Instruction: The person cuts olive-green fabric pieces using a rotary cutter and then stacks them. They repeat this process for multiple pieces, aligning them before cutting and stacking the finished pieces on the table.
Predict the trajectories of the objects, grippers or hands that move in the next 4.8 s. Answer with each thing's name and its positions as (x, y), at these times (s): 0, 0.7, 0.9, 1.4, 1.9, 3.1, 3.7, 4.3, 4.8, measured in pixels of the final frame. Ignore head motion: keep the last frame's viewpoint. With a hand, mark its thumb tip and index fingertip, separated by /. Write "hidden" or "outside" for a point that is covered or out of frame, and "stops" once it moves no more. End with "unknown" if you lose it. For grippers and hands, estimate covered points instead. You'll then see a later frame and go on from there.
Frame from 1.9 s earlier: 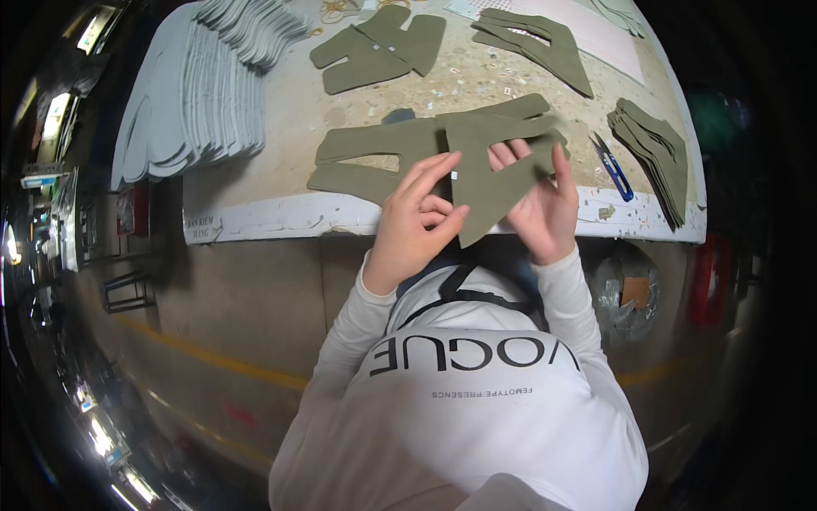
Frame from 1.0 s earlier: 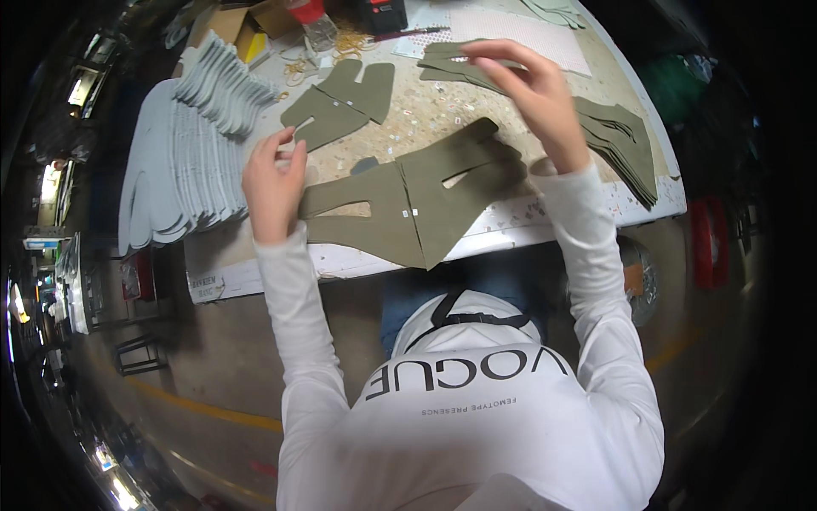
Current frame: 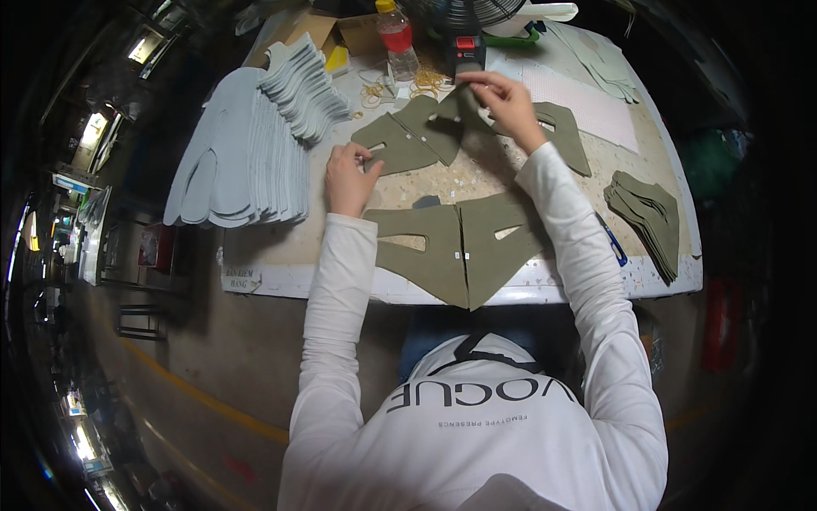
long forked olive fabric piece: (493, 249) (493, 249) (493, 249) (493, 249) (505, 249) (428, 260) (429, 261) (415, 261) (496, 267)
long forked olive fabric piece: (428, 249) (428, 249) (428, 249) (428, 249) (428, 249) (376, 261) (375, 263) (290, 297) (367, 269)
short notched olive fabric piece: (393, 146) (403, 201) (434, 241) (435, 249) (435, 249) (363, 255) (364, 260) (282, 295) (348, 272)
short notched olive fabric piece: (457, 112) (564, 202) (501, 244) (486, 247) (486, 248) (442, 244) (438, 239) (435, 234) (516, 251)
left hand: (378, 159)/(363, 155) (368, 215)/(369, 190) (411, 260)/(412, 237) (422, 283)/(417, 256) (376, 266)/(379, 253) (344, 268)/(340, 236) (346, 270)/(340, 237) (261, 311)/(245, 277) (318, 280)/(316, 232)
right hand: (470, 89)/(459, 76) (600, 215)/(598, 193) (522, 263)/(520, 243) (503, 285)/(504, 260) (486, 301)/(483, 283) (461, 287)/(468, 236) (444, 308)/(445, 256) (450, 262)/(442, 223) (546, 259)/(542, 235)

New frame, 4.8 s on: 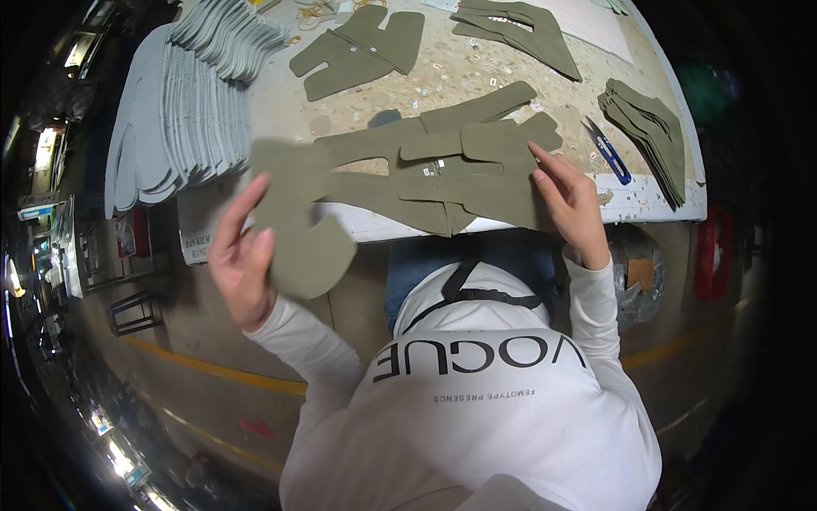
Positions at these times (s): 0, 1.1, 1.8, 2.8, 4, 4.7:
blue thread snips: (608, 151) (608, 151) (608, 151) (608, 153) (470, 164) (625, 144)
long forked olive fabric piece: (479, 185) (619, 172) (488, 193) (583, 187) stops
long forked olive fabric piece: (300, 217) (412, 193) (401, 199) (434, 194) (408, 203) (423, 197)
short notched olive fabric piece: (300, 217) (399, 190) (391, 193) (423, 192) (401, 205) (411, 200)
short notched olive fabric piece: (500, 166) (620, 171) (491, 167) (581, 155) stops
left hand: (264, 236)/(252, 179) (366, 213)/(365, 169) (363, 220)/(359, 181) (429, 167)/(428, 140) (435, 147)/(438, 133) (435, 148)/(428, 141)
right hand: (537, 174)/(530, 147) (646, 186)/(634, 127) (514, 180)/(497, 144) (610, 172)/(614, 151) (490, 182)/(486, 157) (630, 154)/(638, 134)

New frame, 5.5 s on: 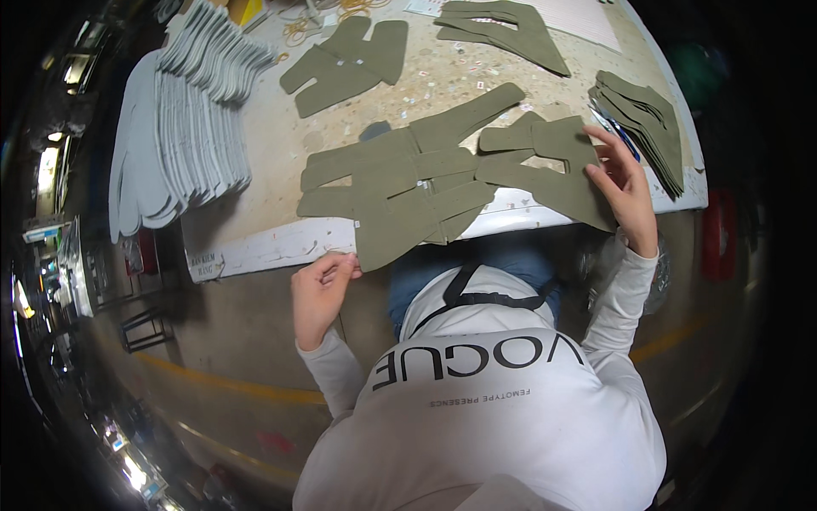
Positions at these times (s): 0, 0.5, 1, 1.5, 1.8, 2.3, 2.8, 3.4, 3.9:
long forked olive fabric piece: (562, 183) (503, 182) (434, 206) (548, 168) (652, 113) (648, 116) stops
long forked olive fabric piece: (402, 207) (408, 201) (420, 204) (526, 155) (641, 112) (641, 119) hidden hidden hidden
short notched olive fabric piece: (389, 204) (405, 201) (416, 202) (523, 150) (644, 106) (644, 118) hidden hidden hidden
short notched olive fabric piece: (568, 151) (506, 173) (436, 202) (540, 156) (655, 105) (656, 116) stops
left hand: (347, 255)/(352, 265) (402, 238)/(392, 228) (443, 238)/(432, 223) (399, 218)/(402, 208) (377, 208)/(380, 200) (371, 212)/(375, 204) (362, 225)/(362, 218) (402, 199)/(408, 201) (395, 186)/(399, 191)
right hand: (588, 168)/(586, 130) (526, 161)/(503, 122) (446, 196)/(428, 157) (549, 130)/(537, 95) (677, 102)/(673, 89) (666, 144)/(680, 131) (655, 164)/(669, 134) (466, 228)/(464, 203) (462, 218)/(462, 204)

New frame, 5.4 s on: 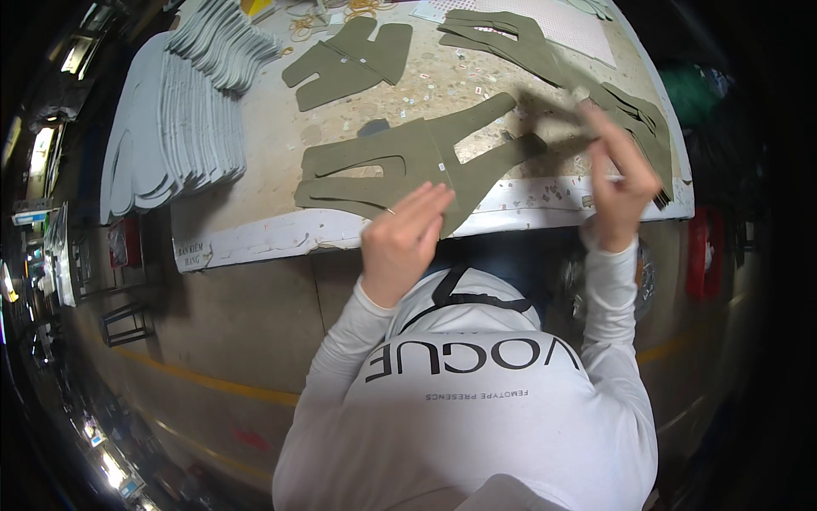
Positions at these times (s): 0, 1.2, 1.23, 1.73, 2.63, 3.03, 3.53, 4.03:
long forked olive fabric piece: (551, 83) (491, 138) (503, 156) (438, 166) (564, 156) (464, 172) (465, 180) (467, 157)
long forked olive fabric piece: (408, 172) (479, 169) (462, 155) (377, 163) (402, 190) (400, 186) (412, 178) (400, 151)
left hand: (431, 214)/(450, 193) (451, 172)/(457, 137) (431, 167)/(431, 129) (357, 187)/(330, 155) (398, 234)/(360, 192) (370, 215)/(371, 200) (399, 203)/(401, 180) (443, 214)/(427, 158)
right hand: (595, 145)/(589, 111) (502, 223)/(495, 202) (499, 217)/(493, 191) (448, 189)/(454, 126) (592, 141)/(575, 101) (481, 204)/(473, 183) (501, 221)/(490, 211) (442, 211)/(436, 154)

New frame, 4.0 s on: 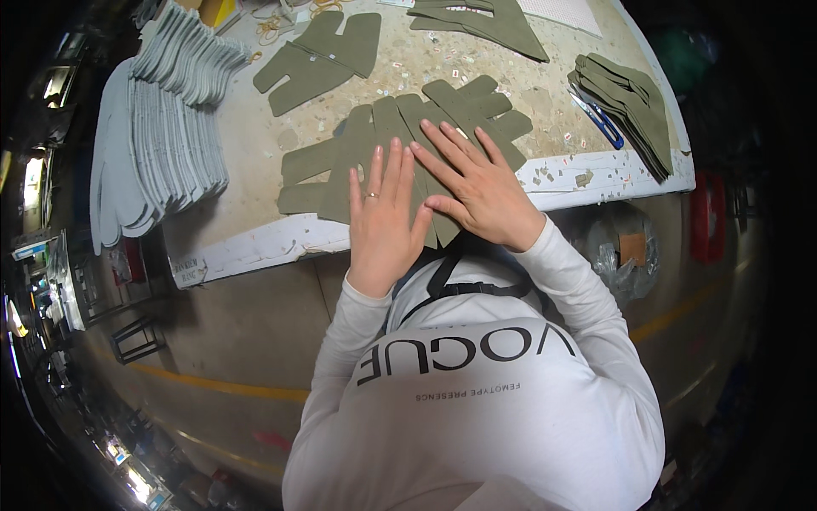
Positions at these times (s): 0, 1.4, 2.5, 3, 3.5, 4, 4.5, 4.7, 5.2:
long forked olive fabric piece: (453, 153) (453, 153) (453, 153) (453, 153) (453, 153) (453, 153) (461, 163) (461, 165) (524, 148)
long forked olive fabric piece: (380, 141) (380, 141) (380, 141) (380, 141) (380, 141) (380, 141) (381, 169) (378, 172) (336, 177)
short notched olive fabric piece: (296, 78) (265, 89) (242, 249) (277, 211) (419, 193) (460, 180) (467, 182) (463, 181) (543, 151)
short notched olive fabric piece: (345, 41) (363, 29) (379, 201) (361, 183) (361, 183) (361, 183) (375, 194) (371, 194) (337, 181)
left hand: (431, 205)/(408, 150) (258, 82)/(253, 77) (219, 257)/(210, 242) (261, 209)/(241, 184) (383, 221)/(376, 188) (440, 225)/(437, 192) (331, 208)/(304, 196) (347, 214)/(316, 202) (311, 167)/(303, 150)
right hand: (429, 203)/(417, 145) outside (426, 206)/(399, 178) (450, 172)/(435, 138) (473, 173)/(463, 148) (505, 153)/(497, 135) (507, 157)/(519, 134) (492, 176)/(506, 126) (567, 149)/(571, 122)

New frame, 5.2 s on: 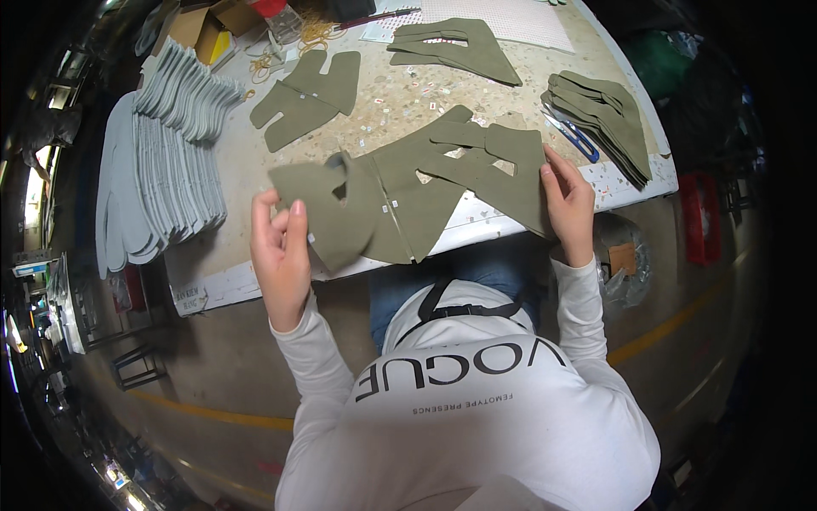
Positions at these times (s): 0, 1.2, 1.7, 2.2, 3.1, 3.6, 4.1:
blue thread snips: (572, 134) (572, 134) (572, 134) (572, 134) (572, 134) (570, 146) (432, 209)
long forked olive fabric piece: (500, 172) (413, 216) (440, 201) (490, 219) (459, 189) stops
long forked olive fabric piece: (325, 211) (352, 235) (332, 239) (403, 210) (386, 227) (402, 227) (387, 235)
short notched olive fabric piece: (521, 172) (423, 194) (449, 187) (456, 185) (467, 182) (469, 190) (469, 190)
short notched olive fabric piece: (323, 215) (340, 236) (321, 241) (396, 210) (370, 223) (386, 237) (379, 241)
left hand: (302, 202)/(294, 186) (317, 258)/(312, 242) (301, 264)/(283, 225) (351, 246)/(345, 174) (348, 245)/(337, 206) (408, 190)/(409, 166) (404, 183)/(404, 168)
right hand: (545, 168)/(547, 142) (449, 187)/(427, 159) (470, 184)/(452, 156) (507, 229)/(497, 194) (493, 190)/(479, 162) (562, 148)/(564, 136) (427, 204)/(441, 207)

